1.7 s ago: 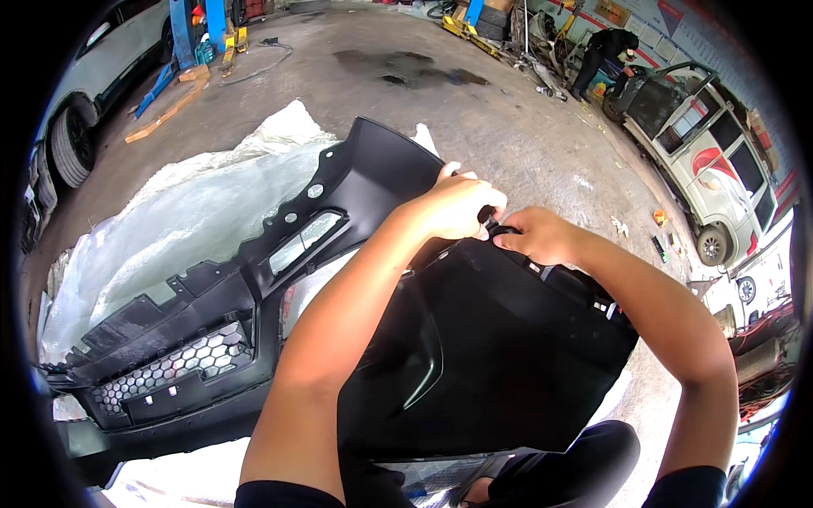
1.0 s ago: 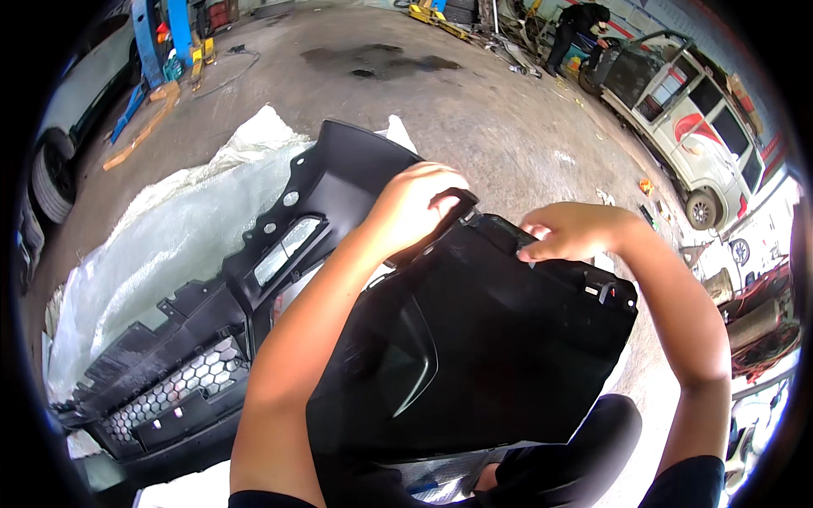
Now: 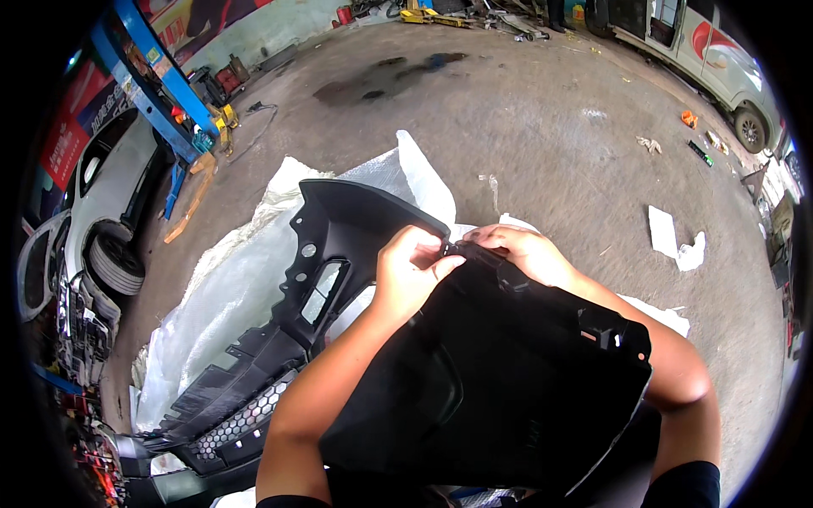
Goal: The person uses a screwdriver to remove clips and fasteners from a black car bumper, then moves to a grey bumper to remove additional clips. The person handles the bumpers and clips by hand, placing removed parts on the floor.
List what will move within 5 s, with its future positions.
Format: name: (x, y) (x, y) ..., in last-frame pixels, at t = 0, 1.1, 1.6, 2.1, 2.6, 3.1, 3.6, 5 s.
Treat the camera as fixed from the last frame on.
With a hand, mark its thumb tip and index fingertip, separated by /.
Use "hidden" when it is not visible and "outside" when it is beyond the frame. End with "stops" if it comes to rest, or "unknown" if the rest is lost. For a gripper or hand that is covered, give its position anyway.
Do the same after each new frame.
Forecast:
black car bumper: (356, 368) (303, 305) (378, 250) (370, 246) (373, 249) (377, 239) (386, 253) (382, 266)
left hand: (455, 260)/(436, 250) (412, 292)/(408, 305) (398, 268)/(423, 294) (426, 262)/(435, 292) (454, 276)/(445, 295) (439, 262)/(440, 275) (405, 267)/(433, 315) (443, 294)/(437, 318)
right hand: (483, 239)/(466, 242) (540, 362)/(524, 337) (530, 376)/(490, 316) (512, 374)/(478, 315) (499, 338)/(482, 309) (495, 342)/(478, 313) (485, 333)/(490, 309) (486, 331)/(487, 321)

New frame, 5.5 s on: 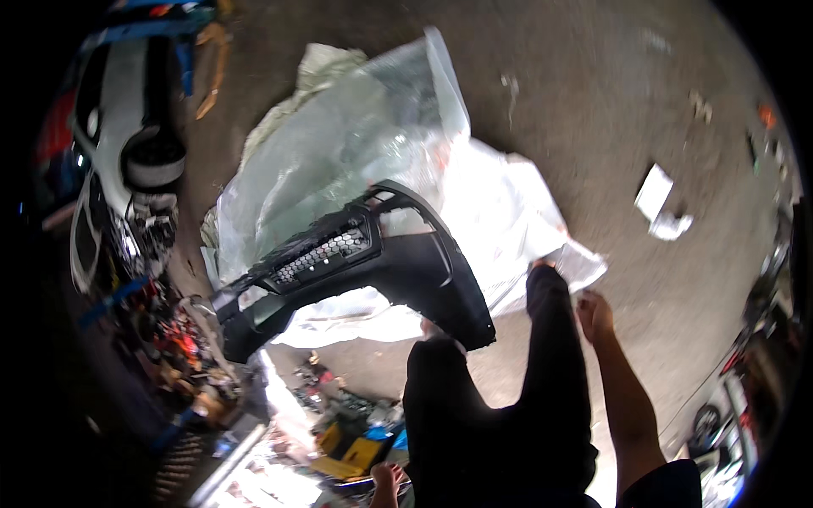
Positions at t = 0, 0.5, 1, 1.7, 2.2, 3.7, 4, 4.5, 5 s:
left hand: (380, 456)/(386, 454) (417, 432)/(418, 423) (450, 455)/(453, 448) (389, 444)/(393, 440) (320, 434)/(322, 433) (239, 381)/(242, 378) (249, 388)/(255, 387) (294, 427)/(298, 428) (278, 426)/(280, 424)
right hand: (590, 295)/(584, 294) (588, 367)/(588, 369) (429, 356)/(433, 353) (294, 355)/(298, 357) (297, 371)/(300, 372) (237, 369)/(239, 364) (234, 369)/(235, 364) (227, 354)/(230, 354) (234, 374)/(235, 373)

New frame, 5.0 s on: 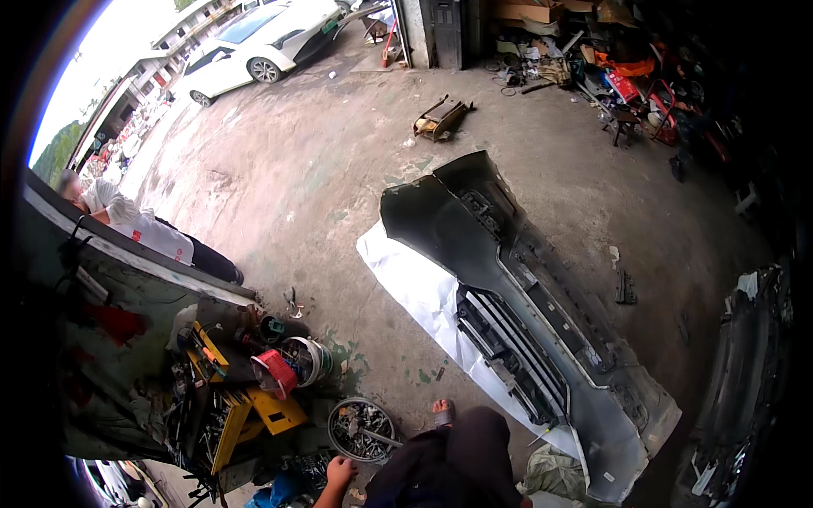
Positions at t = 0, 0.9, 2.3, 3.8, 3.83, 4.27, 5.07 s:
grey car bumper: (527, 324) (527, 324) (491, 254) (552, 336) stops
left hand: (351, 464)/(352, 467) (410, 251)/(410, 247) (422, 185)/(423, 178) (398, 288)/(399, 287) (407, 291)/(407, 290) (537, 323)/(532, 326) (569, 414)/(566, 409)
right hand: (512, 486)/(508, 490) (487, 393)/(484, 399) (439, 176)/(435, 169) (408, 464)/(415, 464) (399, 471)/(406, 470) (322, 422)/(321, 423) outside

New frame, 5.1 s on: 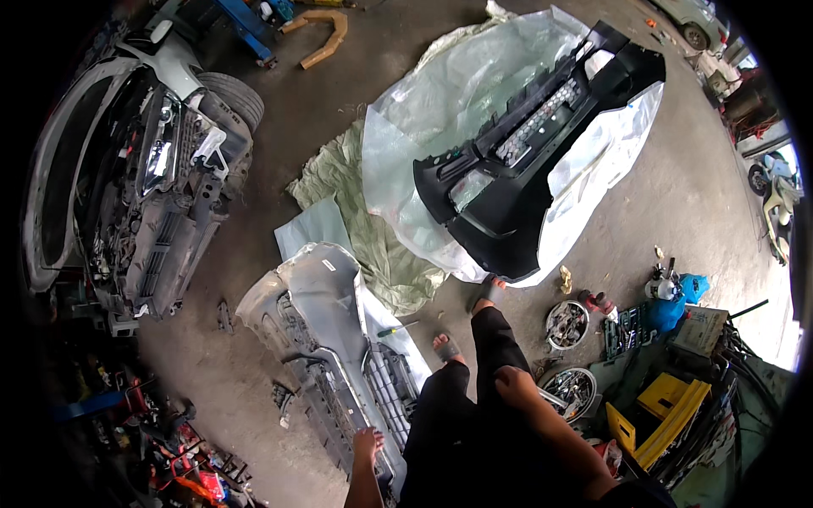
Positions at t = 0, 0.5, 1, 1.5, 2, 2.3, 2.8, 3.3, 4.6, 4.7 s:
black car bumper: (540, 140) (540, 140) (488, 191) (488, 192) (488, 197) (491, 189) (540, 140) stops
left hand: (374, 429)/(376, 429) (389, 308)/(395, 315) (430, 227)/(429, 232) (430, 234)/(430, 238) (433, 235)/(435, 240) (422, 228)/(430, 243) (353, 326)/(352, 327) (399, 392)/(396, 394) (492, 427)/(498, 429) (492, 424)/(497, 425)
right hand: (499, 380)/(499, 374) (467, 264)/(469, 262) (445, 254)/(447, 242) (441, 257)/(445, 246) (442, 254)/(444, 248) (462, 272)/(464, 265) (568, 377)/(567, 376) (580, 449)/(579, 445) (664, 346)/(659, 346) (661, 341)/(657, 336)

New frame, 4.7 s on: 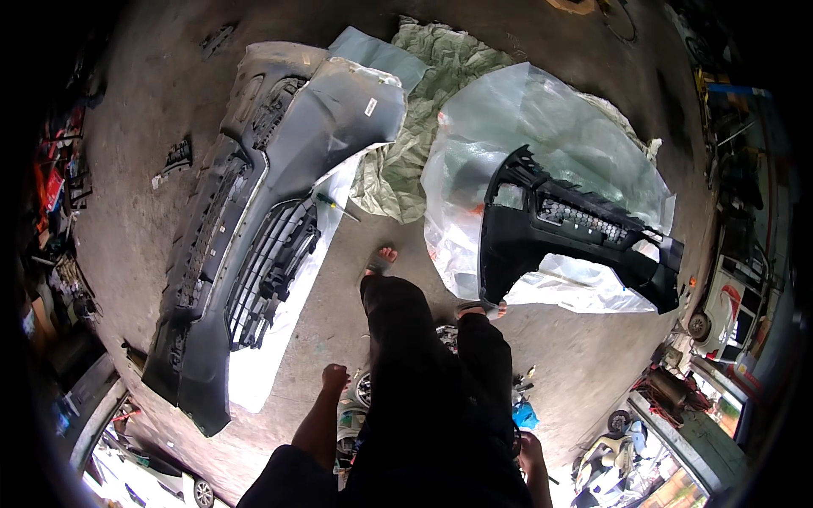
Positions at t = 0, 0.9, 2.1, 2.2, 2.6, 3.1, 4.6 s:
black car bumper: (572, 237) (572, 237) (572, 237) (572, 237) (572, 237) (572, 237) (614, 245)
left hand: (344, 369)/(347, 373) (479, 323)/(474, 319) (434, 322)/(429, 316) (436, 305)/(428, 304) (504, 325)/(497, 323) (587, 328)/(582, 328) (682, 283)/(683, 281)
right hand: (515, 439)/(514, 432) (509, 424)/(512, 426) (521, 417)/(517, 418) (501, 419)/(504, 418) (522, 402)/(521, 398) (515, 406)/(517, 401) (676, 285)/(677, 283)

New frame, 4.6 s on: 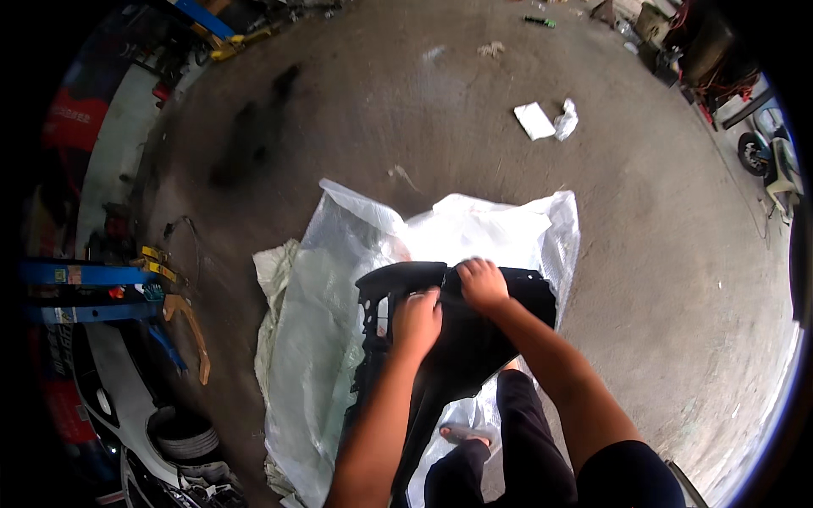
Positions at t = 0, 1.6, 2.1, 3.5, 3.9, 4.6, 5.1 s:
black car bumper: (419, 362) (401, 423) (401, 423) (372, 494) stops
left hand: (439, 307)/(437, 292) outside outside outside outside outside outside
right hand: (464, 279)/(461, 268) (587, 372)/(589, 372) outside outside outside outside outside

